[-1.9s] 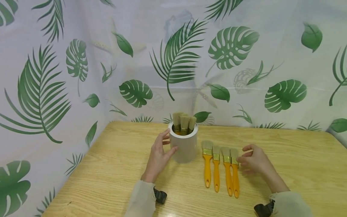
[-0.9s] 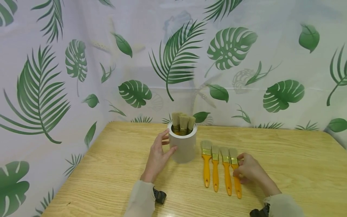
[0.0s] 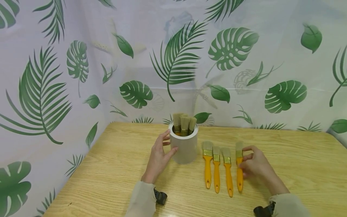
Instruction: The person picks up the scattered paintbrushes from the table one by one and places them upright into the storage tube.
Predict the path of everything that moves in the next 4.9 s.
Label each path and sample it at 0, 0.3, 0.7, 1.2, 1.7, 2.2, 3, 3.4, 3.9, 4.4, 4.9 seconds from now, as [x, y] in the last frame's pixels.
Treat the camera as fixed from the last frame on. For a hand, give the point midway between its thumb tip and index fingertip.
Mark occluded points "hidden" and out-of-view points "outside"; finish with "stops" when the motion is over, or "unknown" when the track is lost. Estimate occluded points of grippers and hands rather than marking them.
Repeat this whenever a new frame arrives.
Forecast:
orange-handled paintbrush: [240, 166] [239, 161] [237, 154] [237, 139] [234, 132] [232, 123] [209, 115] [187, 124] [175, 125] stops
right hand: [241, 153] [241, 149] [240, 143] [240, 132] [240, 126] [238, 120] [215, 114] [195, 120] [207, 122] [220, 130] [227, 136]

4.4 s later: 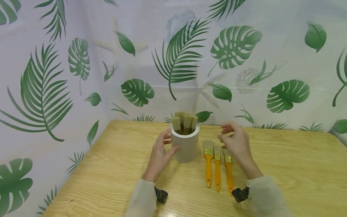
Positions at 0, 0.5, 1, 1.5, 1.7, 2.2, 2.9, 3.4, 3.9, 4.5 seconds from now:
orange-handled paintbrush: [229, 171] [229, 171] [229, 171] [229, 171] [229, 171] [229, 170] [230, 169] [231, 165] [230, 158] [229, 149]
right hand: [221, 129] [229, 136] [233, 145] [233, 151] [233, 153] [231, 159] [231, 156] [232, 150] [232, 145] [232, 139]

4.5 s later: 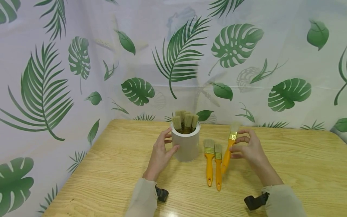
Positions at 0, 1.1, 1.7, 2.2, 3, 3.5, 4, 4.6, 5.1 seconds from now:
orange-handled paintbrush: [229, 148] [229, 127] [227, 114] [209, 111] [185, 120] hidden hidden hidden hidden
right hand: [233, 138] [235, 123] [232, 112] [214, 111] [194, 119] [212, 119] [225, 126] [228, 138] [226, 147]

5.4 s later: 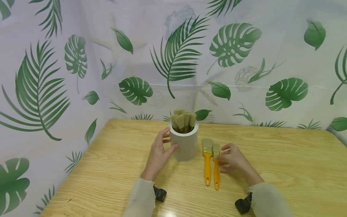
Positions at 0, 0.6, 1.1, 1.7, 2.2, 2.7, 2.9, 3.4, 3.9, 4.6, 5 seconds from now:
orange-handled paintbrush: [216, 166] [217, 167] [218, 166] [219, 162] [219, 158] [218, 147] [219, 144] [220, 135] [223, 123] [213, 112] [193, 117]
right hand: [221, 150] [219, 155] [220, 154] [221, 150] [222, 146] [222, 137] [223, 135] [226, 128] [229, 119] [220, 110] [201, 114]

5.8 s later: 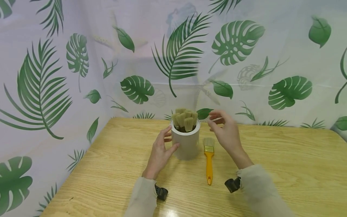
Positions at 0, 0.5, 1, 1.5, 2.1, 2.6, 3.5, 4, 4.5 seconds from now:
right hand: [211, 117] [223, 124] [223, 135] [218, 144] [213, 152] [212, 153] [215, 151] stops

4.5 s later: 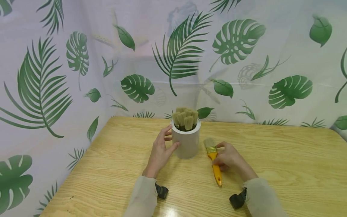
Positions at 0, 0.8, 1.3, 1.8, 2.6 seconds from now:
wide orange-handled paintbrush: [214, 161] [216, 145] [217, 138] [222, 128] hidden
right hand: [217, 151] [220, 136] [223, 129] [228, 122] unknown

